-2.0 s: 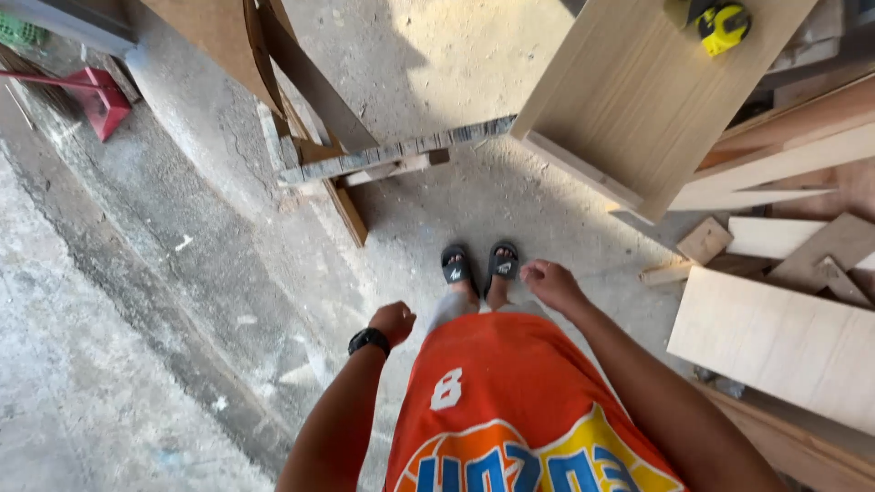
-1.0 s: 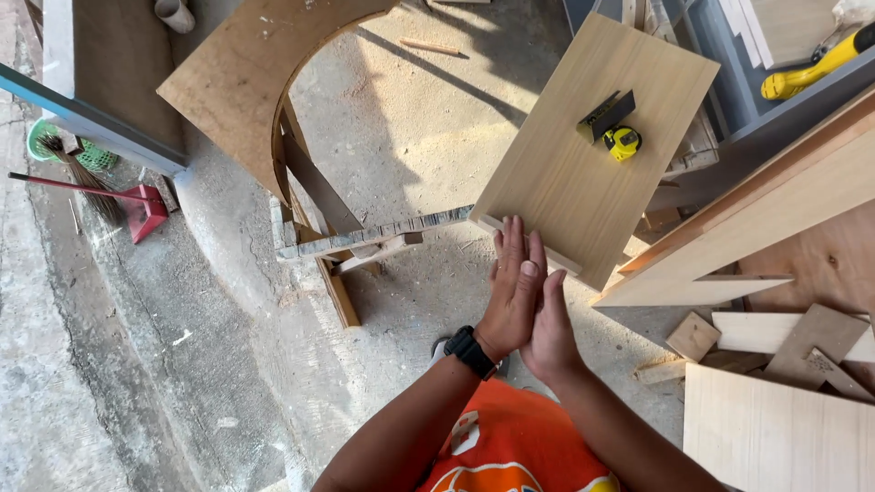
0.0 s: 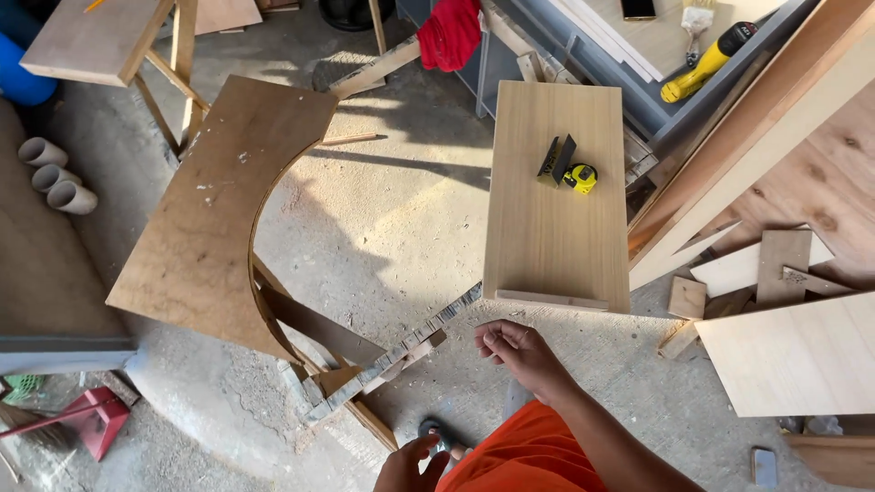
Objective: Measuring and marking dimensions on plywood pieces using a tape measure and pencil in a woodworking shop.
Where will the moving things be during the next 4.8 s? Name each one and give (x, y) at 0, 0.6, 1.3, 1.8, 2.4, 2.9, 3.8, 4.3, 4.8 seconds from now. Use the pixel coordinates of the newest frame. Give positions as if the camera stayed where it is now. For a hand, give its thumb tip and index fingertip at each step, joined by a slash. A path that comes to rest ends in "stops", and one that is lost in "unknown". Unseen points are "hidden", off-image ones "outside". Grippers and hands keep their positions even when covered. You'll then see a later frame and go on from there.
yellow and black tape measure: (581, 178) (581, 178) (483, 302) outside outside (40, 404) outside hidden hidden
left hand: (445, 454)/(439, 439) (560, 285)/(553, 272) (483, 298)/(487, 290) outside outside outside/(15, 382) outside (63, 126)/(37, 134) (185, 68)/(209, 58)
right hand: (488, 337)/(474, 336) (583, 201)/(592, 182) (488, 326)/(473, 277) outside outside (40, 391)/(45, 387) (121, 210)/(158, 196) (172, 170)/(196, 149) (206, 100)/(224, 81)

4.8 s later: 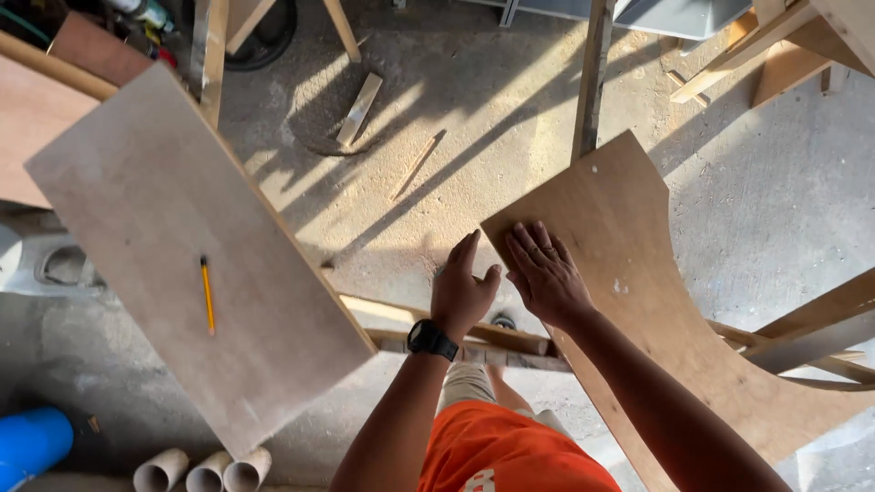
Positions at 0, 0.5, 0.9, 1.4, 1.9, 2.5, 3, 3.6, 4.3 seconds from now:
yellow and black tape measure: hidden hidden (472, 250) (407, 309) (325, 382) (214, 428) (412, 395) outside (714, 401)
yellow pencil: (208, 295) (208, 295) (208, 295) (208, 295) (208, 295) (234, 298) hidden hidden (792, 428)
left hand: (495, 267)/(477, 229) (494, 244)/(488, 222) (493, 248)/(475, 212) (481, 244)/(473, 254) (335, 369)/(337, 361) (207, 394)/(218, 402) (403, 354)/(411, 366) outside/(633, 481) (577, 371)/(573, 370)
right hand: (506, 273)/(505, 237) (556, 215)/(561, 179) (514, 228)/(518, 192) (487, 218)/(482, 217) (294, 301)/(283, 304) (213, 313)/(215, 312) (396, 417)/(419, 370) outside/(627, 480) (711, 402)/(695, 400)

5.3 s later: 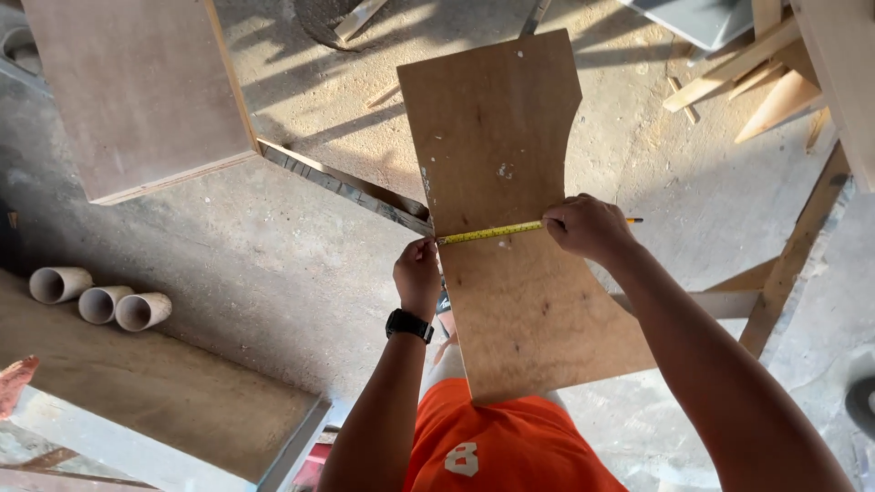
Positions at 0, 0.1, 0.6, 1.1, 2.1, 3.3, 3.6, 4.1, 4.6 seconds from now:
yellow and black tape measure: (558, 223) (557, 220) (576, 219) (594, 219) (590, 216) (582, 182) (581, 172) (566, 77) (548, 44)
yellow pencil: (615, 221) (614, 216) (630, 221) (652, 217) (647, 216) (640, 181) (636, 172) (620, 80) (604, 42)
left hand: (429, 243)/(432, 242) (434, 242)/(436, 241) (438, 241)/(436, 245) (436, 242)/(433, 245) (432, 241)/(428, 239) (424, 205)/(423, 206) (421, 196)/(422, 195) (397, 94)/(396, 94) (395, 72)/(394, 76)
right hand: (547, 220)/(545, 223) (546, 218)/(545, 221) (567, 218)/(562, 217) (589, 219)/(580, 219) (585, 215)/(579, 217) (578, 178)/(572, 182) (576, 170)/(569, 168) (557, 77)/(552, 72) (542, 40)/(539, 36)

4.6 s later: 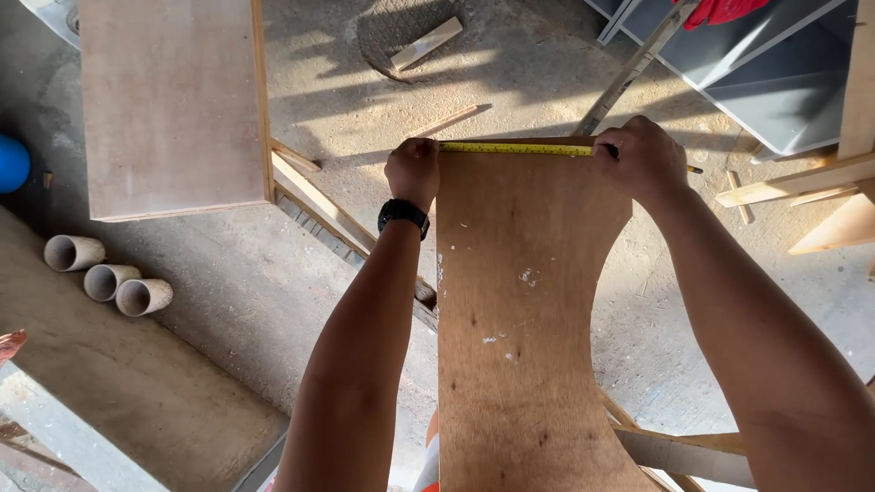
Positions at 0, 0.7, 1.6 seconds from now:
yellow and black tape measure: (607, 152) (620, 145) (662, 147)
left hand: (435, 143)/(433, 145) (438, 152)/(435, 134) (660, 219)/(658, 159)
right hand: (601, 147)/(598, 140) (612, 142)/(614, 130) (654, 128)/(656, 138)

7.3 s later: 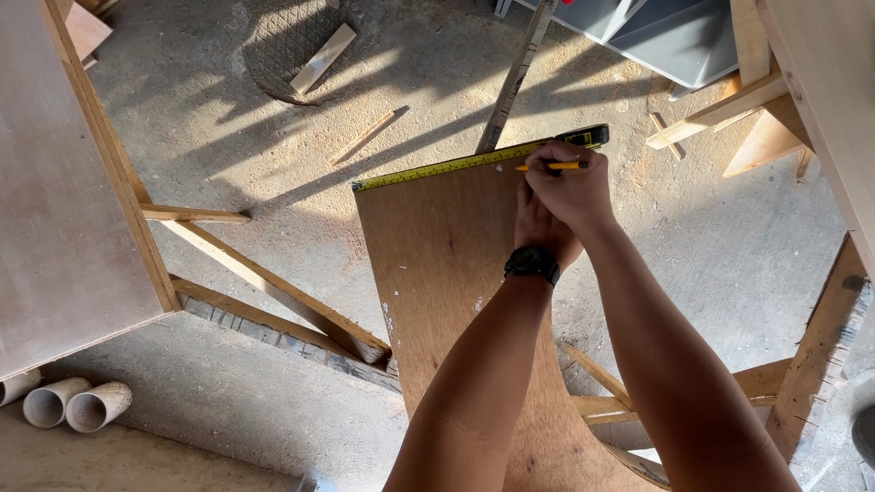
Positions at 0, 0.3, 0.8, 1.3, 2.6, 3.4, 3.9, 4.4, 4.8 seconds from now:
yellow and black tape measure: (591, 137) (590, 138) (589, 139) (589, 139) (588, 139) (569, 172) (562, 184) (521, 432) outside
yellow pencil: (552, 165) (551, 168) (550, 167) (549, 168) (604, 133) (576, 160) (571, 173) (533, 422) outside
right hand: (531, 159)/(526, 155) (530, 156)/(527, 148) (526, 157)/(525, 148) (528, 158)/(526, 149) (566, 143)/(590, 108) (561, 173)/(554, 164) (552, 179)/(549, 175) (503, 432)/(503, 437) outside

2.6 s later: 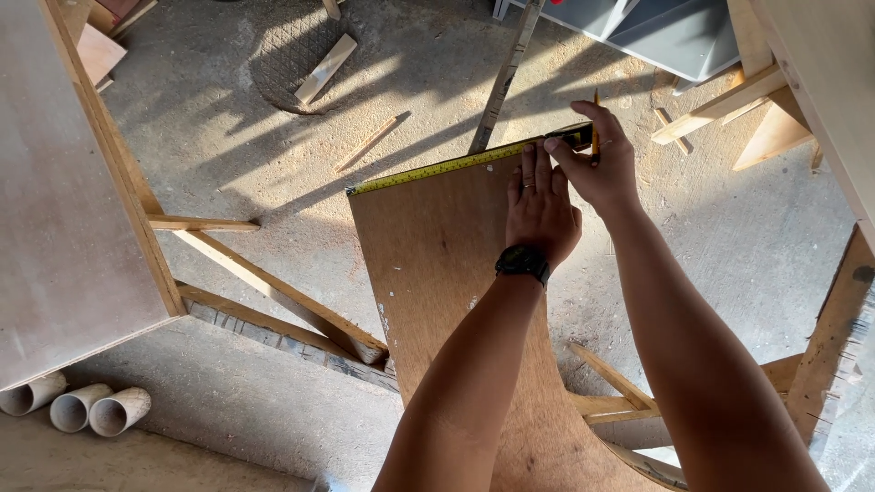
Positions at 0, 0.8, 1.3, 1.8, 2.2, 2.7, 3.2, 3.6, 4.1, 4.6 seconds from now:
yellow and black tape measure: (580, 135) (563, 169) (557, 181) (517, 428) outside outside outside outside outside outside
yellow pencil: (595, 128) (569, 156) (565, 170) (528, 418) outside outside outside outside outside outside
right hand: (557, 140)/(580, 104) (554, 170)/(547, 162) (546, 176)/(543, 172) (499, 429)/(499, 434) outside outside/(669, 491) outside outside outside/(690, 482) (686, 489)/(694, 485)

